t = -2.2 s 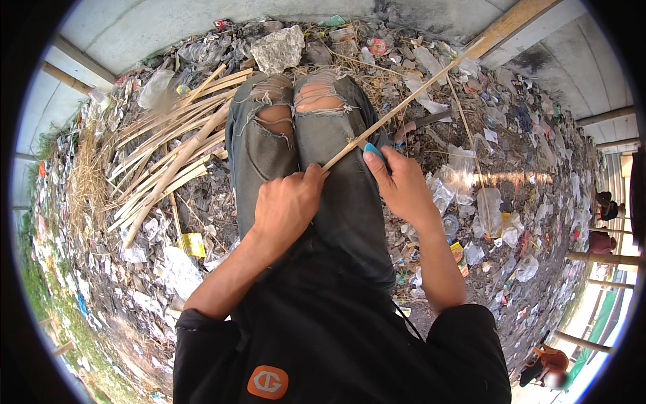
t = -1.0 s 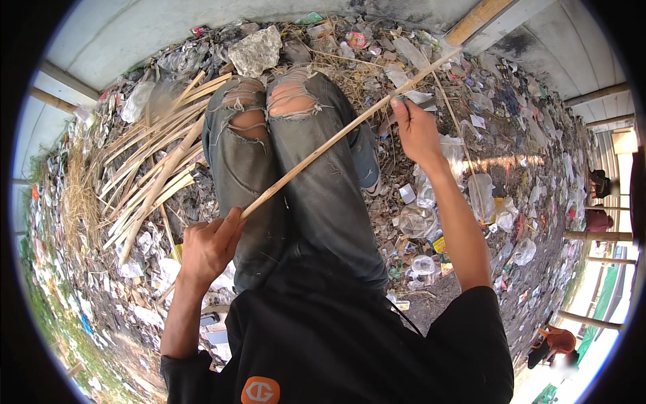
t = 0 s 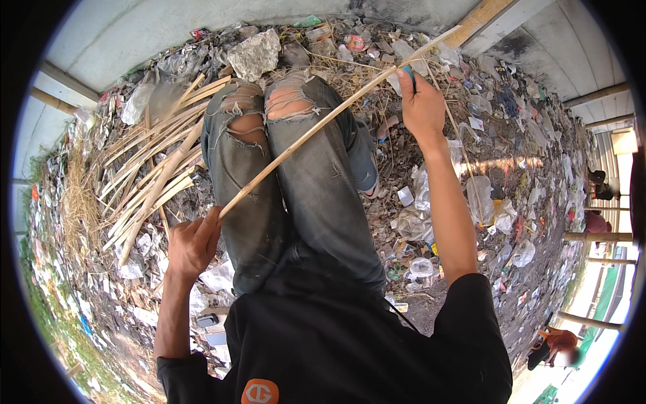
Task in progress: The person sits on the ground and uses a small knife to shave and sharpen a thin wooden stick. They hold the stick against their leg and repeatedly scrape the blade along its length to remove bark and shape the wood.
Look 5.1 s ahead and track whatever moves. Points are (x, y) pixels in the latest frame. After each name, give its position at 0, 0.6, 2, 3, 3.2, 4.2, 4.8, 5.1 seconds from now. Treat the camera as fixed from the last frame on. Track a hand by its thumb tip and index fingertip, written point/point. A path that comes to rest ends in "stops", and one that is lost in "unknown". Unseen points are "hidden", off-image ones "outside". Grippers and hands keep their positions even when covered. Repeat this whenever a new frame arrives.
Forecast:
thin bamboo stick: (304, 138) (295, 144) (287, 146) (313, 145) (314, 144) (304, 163) (308, 158) (303, 162)
small blue utility knife: (409, 75) (396, 82) (427, 82) (358, 117) (337, 141) (437, 76) (349, 148) (388, 96)
left hand: (218, 223)/(218, 205) (209, 232)/(211, 221) (174, 242)/(173, 231) (297, 175)/(294, 155) (297, 176)/(294, 156) (272, 204)/(272, 186) (283, 196)/(280, 176) (276, 202)/(275, 179)
right hand: (397, 73)/(407, 89) (382, 80)/(404, 89) (408, 77)/(405, 85) (343, 117)/(354, 129) (332, 146)/(347, 155) (435, 73)/(432, 92) (343, 152)/(358, 158) (380, 97)/(392, 105)

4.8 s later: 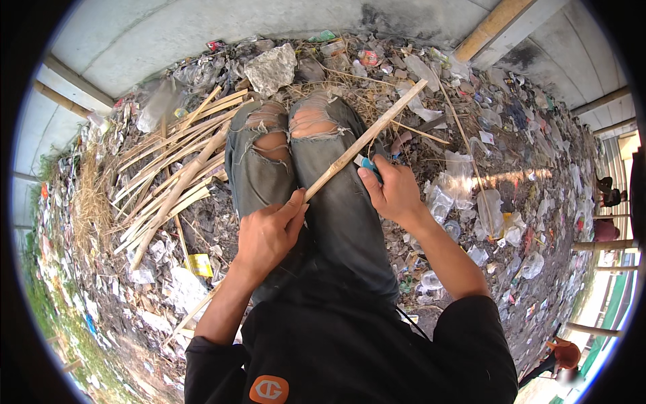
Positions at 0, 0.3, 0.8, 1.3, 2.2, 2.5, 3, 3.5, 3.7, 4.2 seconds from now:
thin bamboo stick: (329, 174) (324, 177) (304, 199) (338, 170) (326, 185) (317, 187) (301, 203) (331, 178) (320, 194) (335, 183)
small blue utility knife: (367, 165) (404, 114) (495, 103) (364, 164) (380, 144) (419, 108) (469, 109) (365, 169) (432, 115) (362, 179)
left hand: (304, 209)/(302, 190) (297, 214)/(297, 193) (266, 236)/(267, 218) (315, 200)/(309, 192) (301, 219)/(296, 207) (287, 220)/(283, 207) (271, 235)/(269, 222) (304, 213)/(302, 193) (288, 228)/(289, 209) (306, 221)/(306, 199)
right hand: (362, 168)/(376, 174) (397, 115)/(408, 123) (492, 100)/(486, 118) (359, 170)/(373, 180) (382, 149)/(393, 159) (411, 112)/(417, 126) (469, 107)/(462, 129) (359, 174)/(377, 182) (429, 113)/(426, 136) (357, 183)/(370, 189)

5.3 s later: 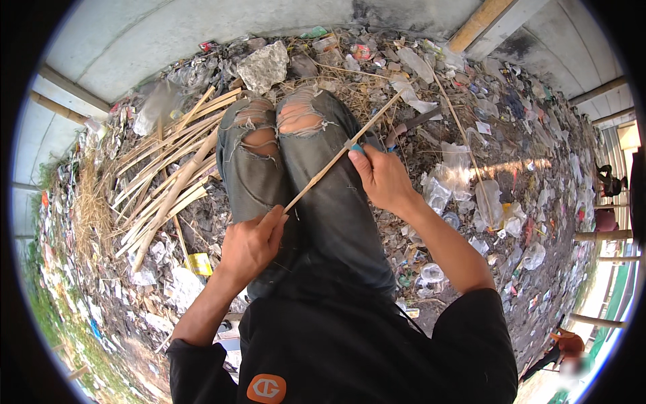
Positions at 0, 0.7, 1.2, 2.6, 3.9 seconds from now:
thin bamboo stick: (310, 185) (291, 198) (322, 178) (319, 181) (295, 210)
small blue utility knife: (356, 148) (476, 96) (347, 170) (342, 173) (416, 138)
left hand: (283, 221)/(279, 209) (259, 230)/(256, 219) (290, 217)/(294, 193) (291, 217)/(289, 201) (264, 251)/(264, 236)
right hand: (356, 150)/(364, 160) (474, 91)/(471, 113) (340, 177)/(356, 182) (337, 178)/(359, 186) (414, 141)/(409, 156)

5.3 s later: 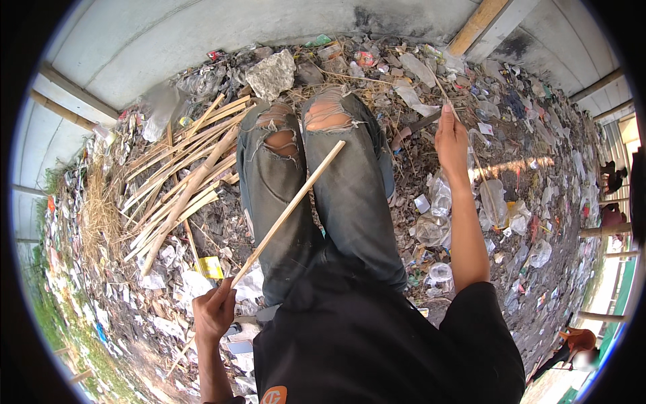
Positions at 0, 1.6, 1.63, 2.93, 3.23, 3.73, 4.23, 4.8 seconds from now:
thin bamboo stick: (268, 237) (340, 172) (340, 171) (338, 175) (321, 189) (311, 202) stops
small blue utility knife: (447, 105) (367, 160) (362, 164) (362, 167) (389, 130) (428, 132) (408, 126) (367, 151)
left hand: (232, 291)/(230, 277) (317, 206)/(316, 187) (318, 205)/(317, 187) (312, 213)/(311, 192) (297, 227)/(296, 206) (281, 234)/(281, 216) (279, 232)/(280, 216) (285, 230)/(283, 217)
right hand: (445, 107)/(435, 127) (362, 166)/(372, 174) (359, 169)/(370, 176) (358, 171)/(372, 180) (390, 140)/(396, 154) (419, 135)/(416, 145) (405, 128)/(403, 147) (366, 152)/(366, 168)

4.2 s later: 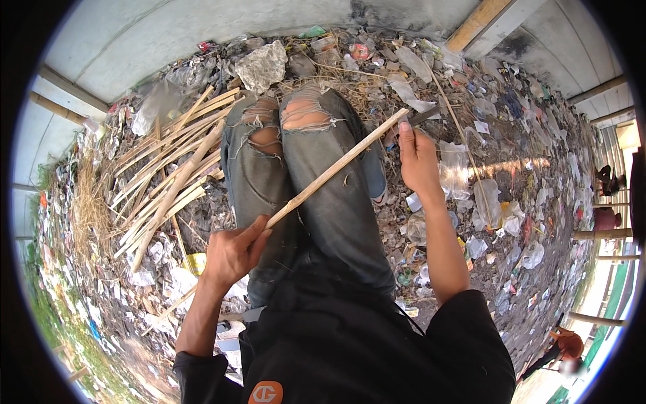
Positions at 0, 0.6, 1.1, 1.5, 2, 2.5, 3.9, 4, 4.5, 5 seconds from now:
thin bamboo stick: (296, 201) (297, 197) (313, 185) (328, 168) (329, 164) (327, 164) (331, 165) stops
small blue utility knife: (404, 123) (359, 149) (350, 156) (354, 163) (362, 140) (366, 130) (342, 159) (343, 162) (355, 175) (451, 130)
left hand: (265, 233)/(266, 216) (270, 231)/(269, 217) (287, 217)/(284, 204) (307, 193)/(302, 189) (306, 194)/(296, 198) (305, 195)/(292, 201) (311, 189)/(297, 196) (312, 189)/(298, 196) (312, 192)/(299, 197) (312, 198)/(303, 192)
right hand: (401, 126)/(397, 145) (358, 150)/(358, 166) (350, 156)/(351, 170) (358, 161)/(368, 191) (369, 135)/(372, 154) (371, 127)/(380, 149) (345, 156)/(355, 173) (342, 168)/(357, 184) (331, 180)/(348, 172) (445, 136)/(447, 138)

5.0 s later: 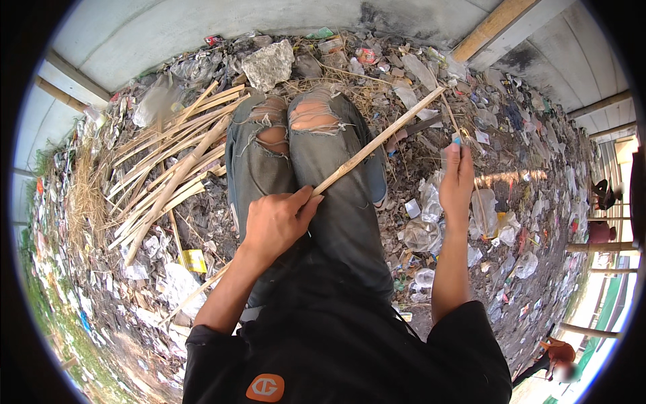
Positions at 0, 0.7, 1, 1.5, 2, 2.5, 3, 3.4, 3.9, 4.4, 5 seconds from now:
thin bamboo stick: (342, 171) (320, 180) (301, 202) (314, 183) (304, 192) (304, 195) (303, 194) (306, 190) (315, 189) (324, 183) (336, 172)
small blue utility knife: (456, 140) (392, 136) (455, 134) (407, 140) (405, 155) (415, 136) (409, 135) (402, 137) (403, 135) (393, 144) (377, 149)
left hand: (318, 200)/(308, 194) (291, 212)/(289, 197) (270, 234)/(266, 222) (279, 214)/(277, 198) (250, 230)/(260, 211) (245, 237)/(261, 214) (246, 239)/(261, 216) (252, 235)/(267, 214) (257, 238)/(272, 214) (267, 231)/(282, 207) (288, 219)/(301, 193)
right hand: (450, 146)/(452, 148) (394, 147)/(399, 157) (453, 134)/(440, 144) (388, 129)/(387, 138) (411, 140)/(400, 153) (420, 128)/(415, 143) (414, 129)/(409, 148) (411, 128)/(404, 144) (410, 128)/(402, 138) (393, 139)/(388, 149) (375, 146)/(372, 157)

